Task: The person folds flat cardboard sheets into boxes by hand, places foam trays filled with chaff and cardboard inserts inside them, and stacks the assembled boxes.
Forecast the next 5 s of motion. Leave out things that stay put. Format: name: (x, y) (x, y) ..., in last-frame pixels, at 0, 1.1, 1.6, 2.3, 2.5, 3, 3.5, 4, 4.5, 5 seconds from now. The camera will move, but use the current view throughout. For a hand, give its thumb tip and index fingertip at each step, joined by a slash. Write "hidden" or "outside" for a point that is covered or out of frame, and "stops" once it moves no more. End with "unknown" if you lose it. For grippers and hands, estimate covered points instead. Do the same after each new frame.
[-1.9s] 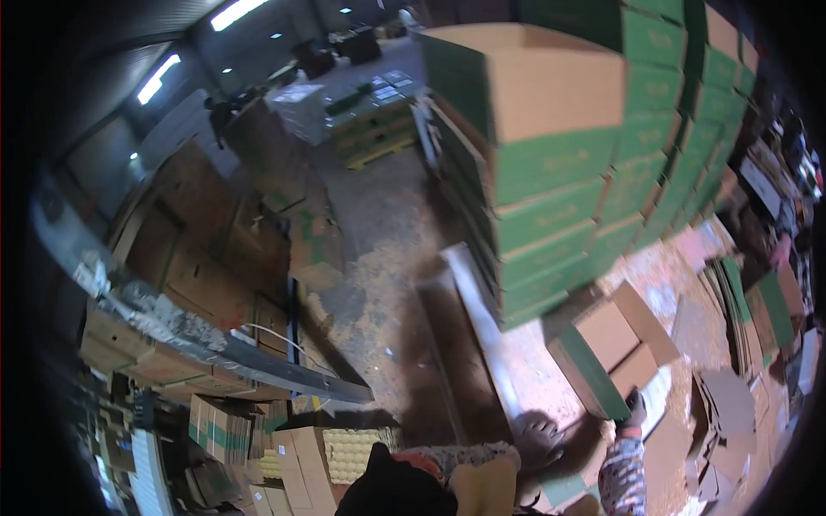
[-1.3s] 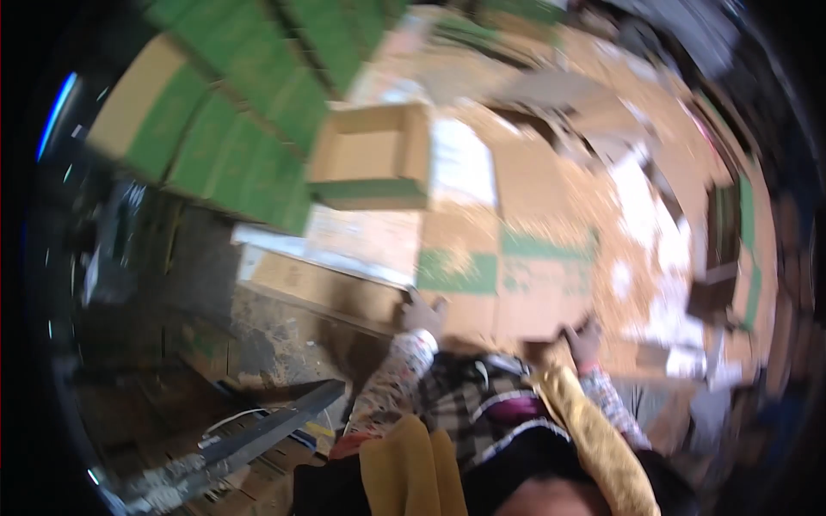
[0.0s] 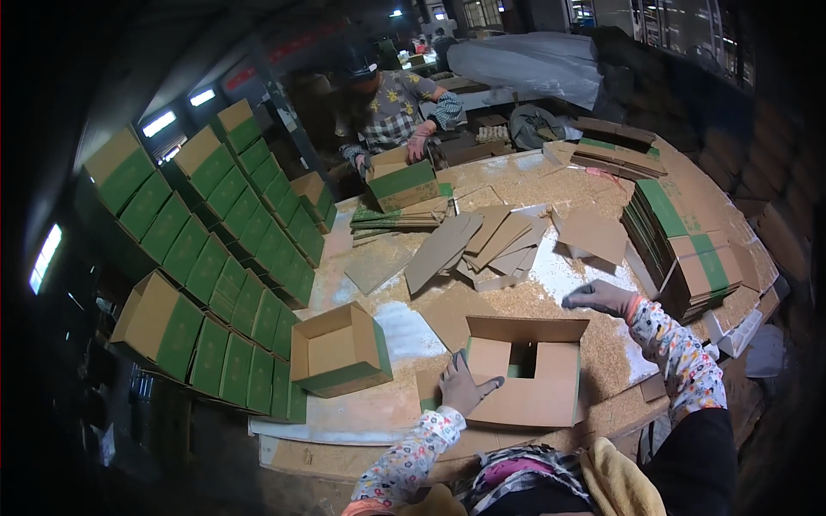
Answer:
green and brown cardboard box: (523, 372) (510, 374) (510, 356) (510, 371) (519, 398) (504, 362) (516, 361) (521, 361) (503, 343) (354, 336)
white foam tray of chaff: (587, 255) (587, 255) (588, 251) (556, 327) (522, 367) (449, 338) hidden hidden hidden hidden
brown cardboard insert: (594, 235) (594, 235) (605, 228) (569, 298) (529, 330) (502, 339) (522, 359) (512, 375) (488, 345) (340, 342)
left hand: (500, 378)/(465, 357) (446, 365)/(440, 352) (449, 360)/(446, 352) (467, 322)/(466, 322) (473, 323)/(476, 324) (429, 315)/(438, 319) (495, 394)/(489, 363) (465, 364)/(461, 363) (376, 380)/(369, 374) (313, 409)/(313, 398)
right hand: (570, 304)/(568, 308) (580, 272)/(575, 282) (600, 251)/(596, 261) (607, 305)/(596, 307) (566, 345)/(559, 335) (514, 358)/(497, 345) (512, 402)/(505, 384) (569, 342)/(567, 330) (552, 342)/(543, 345) (382, 336)/(391, 333)

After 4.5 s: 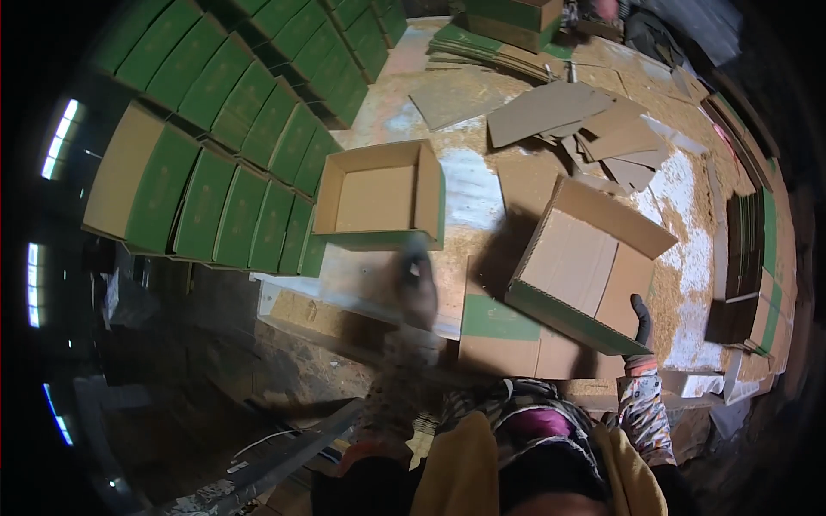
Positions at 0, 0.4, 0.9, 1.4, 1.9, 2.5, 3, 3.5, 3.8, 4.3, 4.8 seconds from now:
green and brown cardboard box: (587, 268) (397, 188) (362, 185) stops
green and brown cardboard box: (536, 333) (536, 333) (532, 319) (592, 315) (600, 300) (601, 308) (570, 303) (523, 311) (535, 314) (550, 310) (567, 331)
brown cardboard insert: (570, 262) (371, 193) (357, 190) stops
white foam tray of chaff: hidden hidden hidden hidden hidden hidden (747, 367) (738, 359) (735, 363) (719, 390) (668, 340)
left hand: (416, 259)/(407, 246) (322, 263)/(323, 249) (442, 302)/(412, 295) (558, 345)/(552, 323) (613, 393)/(596, 373) (586, 315)/(536, 286) (565, 296)/(549, 262) (536, 270)/(532, 252) (540, 280)/(535, 258) (546, 269)/(542, 247) (581, 239)/(590, 256)
right hand: (634, 295)/(621, 288) (440, 201)/(448, 195) (606, 344)/(635, 339) (718, 344)/(717, 333) (669, 291)/(684, 269) (633, 364)/(657, 321) (641, 304)/(654, 295) (728, 377)/(726, 380) (730, 375)/(727, 372) (697, 418)/(696, 412) (701, 367)/(692, 354)

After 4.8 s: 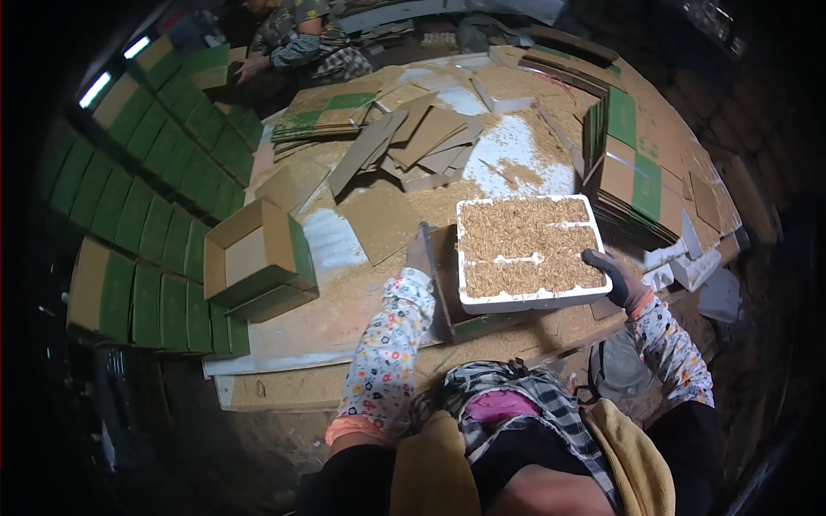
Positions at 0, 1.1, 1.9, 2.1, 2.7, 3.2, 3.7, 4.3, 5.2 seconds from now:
green and brown cardboard box: (471, 303) (500, 278) (487, 273) (483, 271) (259, 220) (238, 230) stops
white foam tray of chaff: (529, 252) (495, 284) hidden hidden hidden hidden hidden hidden hidden
brown cardboard insert: (381, 222) (474, 201) (475, 274) (462, 265) (242, 225) (227, 232) stops
bundle of flat cardboard boxes: (635, 174) (635, 174) (635, 174) (635, 174) (635, 174) (635, 174) (635, 174) (642, 170) (574, 192)
white plastic strap: (630, 165) (630, 165) (630, 165) (630, 165) (630, 165) (630, 165) (630, 165) (648, 186) (650, 197)
left hand: (437, 220)/(454, 231) (462, 274)/(459, 253) (441, 278)/(428, 278) (375, 276)/(370, 271) (267, 318)/(256, 319) (288, 321)/(278, 322) (411, 237)/(389, 247) (578, 159)/(586, 176) (589, 324)/(586, 287)
right hand: (599, 264)/(587, 260) (516, 221)/(532, 194) (524, 262)/(522, 248) (535, 266)/(526, 267) (316, 215)/(315, 205) (374, 275)/(387, 257) (616, 281)/(623, 271) (669, 217)/(672, 208) (662, 174)/(657, 165)

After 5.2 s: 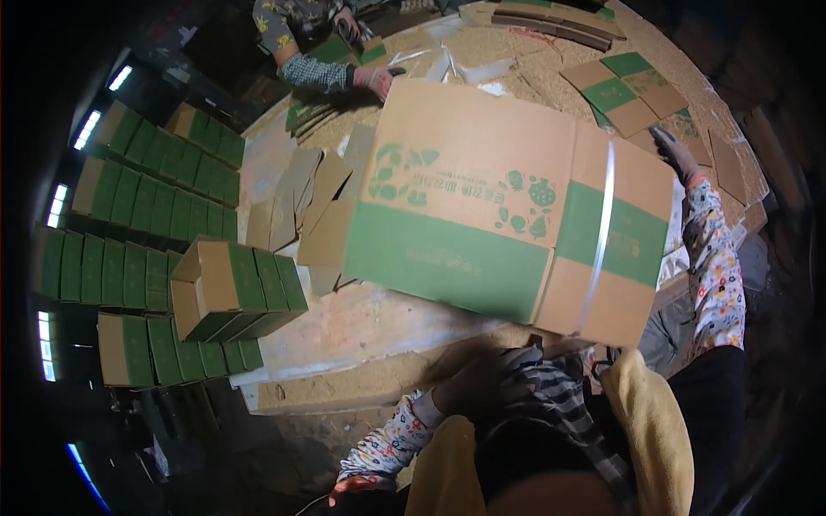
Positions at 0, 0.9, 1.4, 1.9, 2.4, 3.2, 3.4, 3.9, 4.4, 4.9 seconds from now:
bundle of flat cardboard boxes: (510, 213) (465, 289) (502, 293) stops
white plastic strap: (601, 232) (523, 268) (530, 265) (617, 366) hidden hidden hidden hidden hidden hidden
green and brown cardboard box: hidden hidden hidden hidden (469, 272) (478, 216) (442, 227) (491, 242) (483, 264) (438, 257)
left hand: (527, 379)/(527, 333) (378, 299)/(377, 290) (483, 252)/(451, 228) (485, 245)/(461, 219) (370, 282)/(348, 276) (358, 231)/(364, 224) (320, 208)/(320, 225) (443, 301)/(389, 252) (407, 274)/(414, 268) (375, 230)/(354, 204)
right hand: (648, 149)/(642, 134) (516, 264)/(537, 224) (511, 240)/(518, 238) (667, 396)/(664, 399) (545, 203)/(561, 188) (615, 110)/(620, 112) (584, 134)/(592, 117) (536, 201)/(538, 162) (591, 220)/(553, 220) (538, 194)/(525, 170)

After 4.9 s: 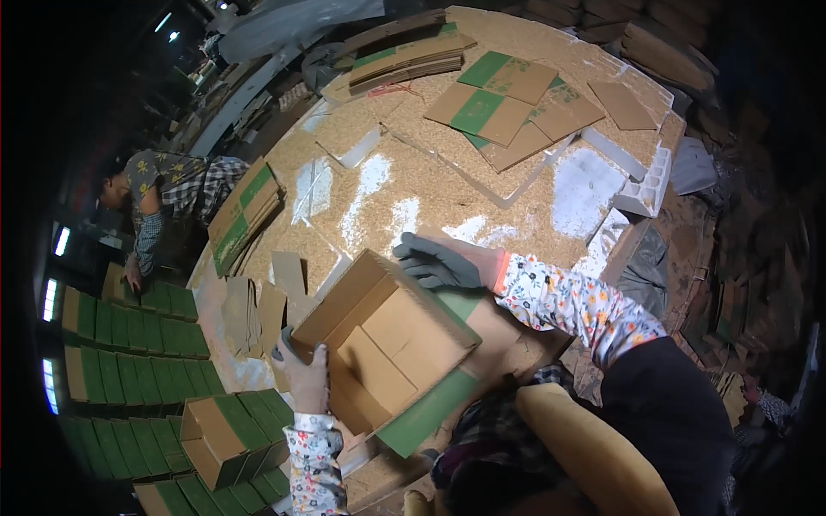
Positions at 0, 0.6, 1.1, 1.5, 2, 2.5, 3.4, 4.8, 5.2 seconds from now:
green and brown cardboard box: (381, 342) (386, 376) (409, 278) (393, 312) (415, 312) (400, 304) (400, 304) (200, 455) (194, 446)
white foam tray of chaff: (503, 181) (489, 168) (417, 199) (398, 231) (423, 304) (429, 320) (440, 353) hidden hidden
grey cardboard insert: hidden hidden (322, 318) (322, 318) (309, 325) (354, 319) (411, 316) (195, 454) (187, 451)
left hand: (307, 353)/(283, 337) (305, 374)/(284, 352) (309, 276)/(311, 272) (315, 281)/(316, 280) (332, 304)/(321, 298) (463, 326)/(453, 320) (403, 304)/(367, 272) (250, 486)/(246, 493) (334, 385)/(330, 385)
right hand: (424, 260)/(407, 239) (520, 180)/(514, 179) (500, 153)/(484, 152) (429, 215)/(424, 197) (468, 293)/(463, 250) (386, 293)/(367, 245) (409, 285)/(393, 274) (219, 431)/(231, 420) (459, 247)/(461, 217)

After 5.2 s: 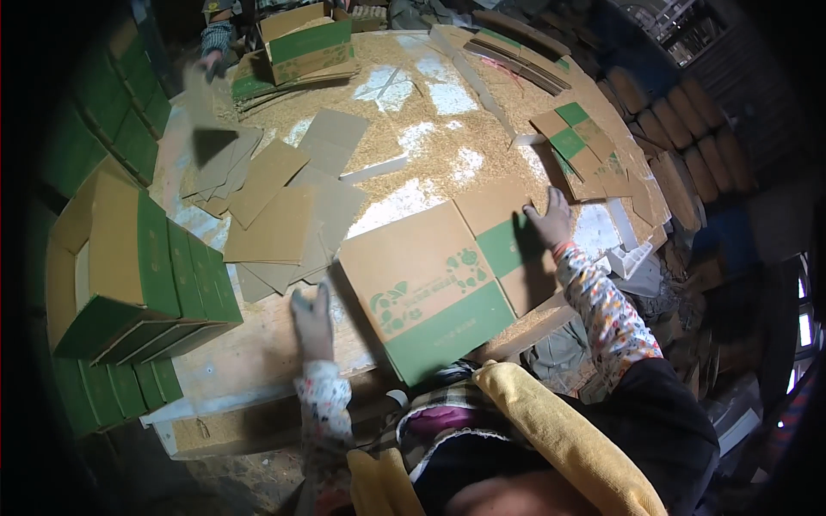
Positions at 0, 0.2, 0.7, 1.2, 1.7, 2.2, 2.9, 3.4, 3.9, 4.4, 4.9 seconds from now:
green and brown cardboard box: (445, 271) (440, 273) (588, 318) (587, 305) (620, 270) (503, 205) (512, 225) (510, 233) (439, 270) (429, 288) (444, 262)
white foam tray of chaff: hidden hidden hidden hidden hidden hidden hidden (564, 185) (564, 185) (588, 186) (604, 174)
left hand: (323, 283)/(305, 284) (352, 255)/(318, 250) (305, 488)/(234, 424) (318, 342)/(302, 290) (331, 432)/(268, 363) (392, 178)/(379, 179) (481, 229)/(408, 195) (416, 325)/(432, 290) (391, 236)/(379, 207) (371, 242)/(353, 206) (372, 213)/(363, 206)
right hand: (526, 213)/(541, 192) (534, 223)/(526, 217) (753, 310)/(757, 285) (774, 348)/(773, 334) (777, 335)/(773, 321) (614, 171)/(606, 164) (573, 212)/(565, 159) (598, 192)/(554, 188) (548, 220)/(555, 209) (576, 194)/(582, 205) (595, 220)/(596, 207)

